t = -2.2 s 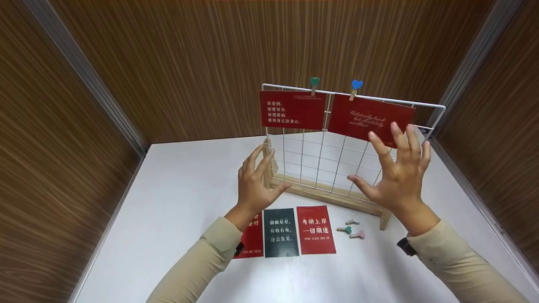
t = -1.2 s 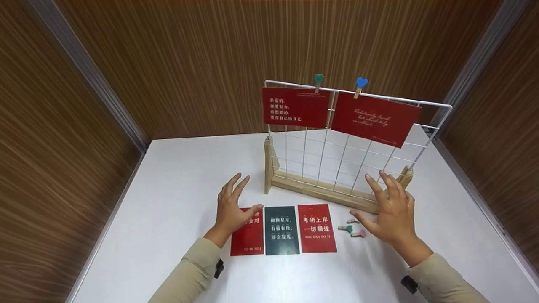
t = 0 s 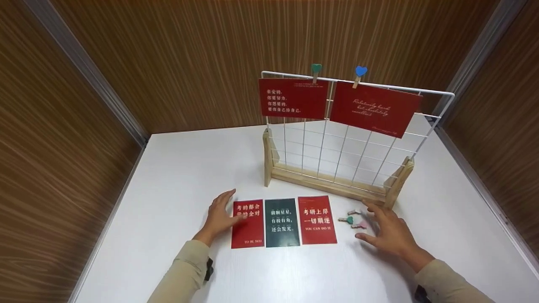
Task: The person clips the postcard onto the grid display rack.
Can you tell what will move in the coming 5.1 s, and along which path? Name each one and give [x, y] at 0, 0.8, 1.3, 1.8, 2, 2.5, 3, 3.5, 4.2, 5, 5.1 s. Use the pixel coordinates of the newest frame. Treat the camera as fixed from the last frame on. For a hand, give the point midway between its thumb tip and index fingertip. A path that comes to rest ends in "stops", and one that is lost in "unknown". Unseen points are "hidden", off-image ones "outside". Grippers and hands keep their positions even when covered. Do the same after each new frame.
red postcard reading 考的都会 蒙的全对: [248, 224] [248, 224] [248, 224] [247, 223] [247, 223] [245, 219] [251, 212] [259, 200] [287, 189] [317, 181] [320, 180]
wooden clip with pink heart: [359, 226] [359, 226] [356, 227] [360, 225] [361, 222] [362, 216] [364, 207] [363, 195] [364, 175] [372, 159] [374, 157]
left hand: [246, 200] [244, 203] [245, 205] [247, 205] [245, 204] [239, 201] [242, 189] [252, 177] [280, 165] [310, 157] [313, 156]
right hand: [363, 216] [365, 223] [365, 225] [367, 224] [369, 221] [368, 212] [368, 202] [369, 189] [371, 172] [382, 156] [383, 155]

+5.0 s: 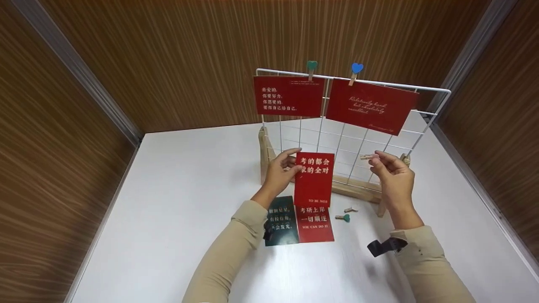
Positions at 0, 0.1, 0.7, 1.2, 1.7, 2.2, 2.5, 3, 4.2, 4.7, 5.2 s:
red postcard reading 考的都会 蒙的全对: [313, 179] [317, 179] [340, 174] [355, 170] [363, 167] [365, 166] [366, 164] [367, 163] stops
wooden clip with pink heart: [369, 157] [370, 155] [377, 146] [378, 142] [377, 140] [373, 138] stops
left hand: [306, 156] [309, 155] [334, 149] [349, 144] [360, 142] [364, 141] [364, 139] [364, 139] [347, 155] [312, 172] [290, 186]
right hand: [378, 154] [379, 152] [388, 143] [389, 138] [388, 136] [384, 134] [382, 133] [378, 132] [382, 150] [373, 168] [360, 186]

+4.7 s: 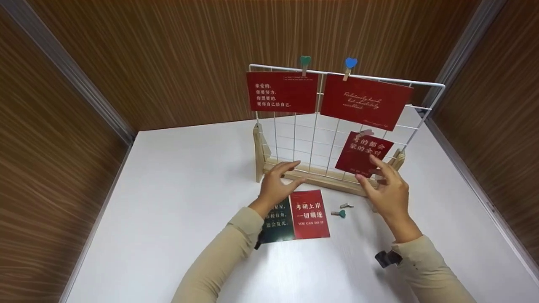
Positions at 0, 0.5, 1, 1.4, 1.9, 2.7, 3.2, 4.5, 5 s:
dark green postcard: [278, 219] [278, 219] [278, 219] [278, 219] [278, 219] [272, 217] [270, 215] [289, 186] [301, 174]
wooden clip with green heart: [339, 214] [339, 214] [339, 214] [339, 214] [339, 214] [338, 215] [337, 209] [333, 171] [326, 159]
left hand: [307, 168] [285, 182] [275, 194] [272, 198] [271, 200] [270, 199] [265, 197] [282, 162] [293, 150]
right hand: [368, 164] [356, 182] [347, 200] [346, 210] [345, 211] [343, 214] [342, 209] [334, 168] [334, 156]

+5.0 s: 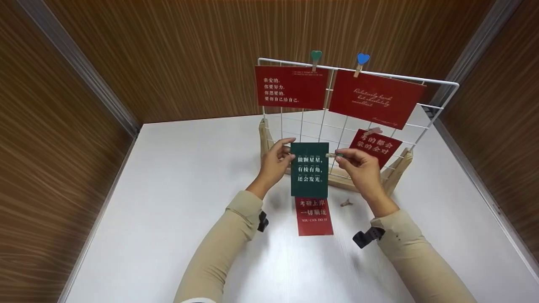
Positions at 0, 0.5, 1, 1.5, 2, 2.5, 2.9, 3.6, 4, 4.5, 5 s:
dark green postcard: [309, 170] [319, 160] [325, 155] [328, 151] [327, 149] [327, 146] [327, 144] [332, 143] stops
wooden clip with green heart: [333, 156] [333, 147] [336, 137] [333, 127] [327, 123] stops
left hand: [299, 146] [309, 136] [317, 131] [323, 125] [322, 123] [323, 121] [322, 121] [323, 123] [319, 132] [312, 149] [312, 171]
right hand: [341, 153] [344, 143] [347, 133] [345, 123] [339, 118] [338, 117] [335, 116] [336, 123] [340, 134] [341, 153] [342, 174]

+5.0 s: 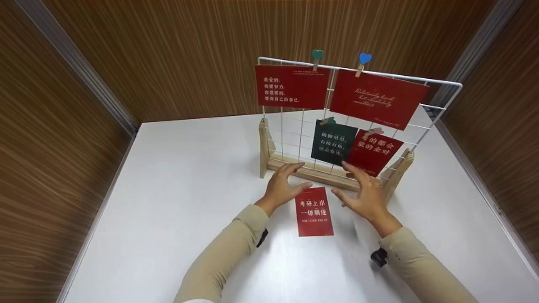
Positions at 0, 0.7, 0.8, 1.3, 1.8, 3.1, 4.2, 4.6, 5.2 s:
red postcard reading YOU CAN DO IT: [313, 211] [313, 211] [313, 211] [313, 211] [313, 211] [307, 200] [288, 167] [287, 158] [287, 146]
wooden clip with white heart: [347, 203] [347, 203] [347, 203] [348, 206] [349, 207] [328, 195] [318, 166] [309, 155] [305, 134]
left hand: [312, 171] [306, 187] [306, 188] [305, 191] [306, 192] [298, 180] [279, 144] [279, 134] [279, 123]
right hand: [342, 174] [346, 197] [347, 198] [352, 202] [353, 205] [329, 192] [321, 161] [317, 152] [316, 129]

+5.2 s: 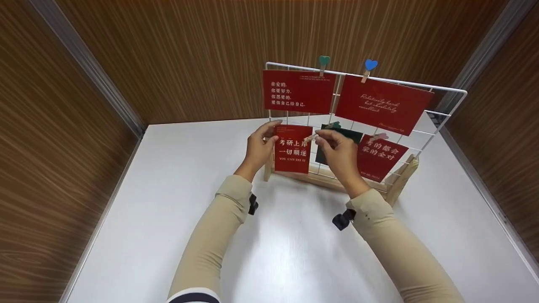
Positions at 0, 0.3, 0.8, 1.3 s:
wooden clip with white heart: [311, 138] [311, 129] [315, 123] [312, 122]
right hand: [321, 133] [321, 125] [325, 119] [320, 117]

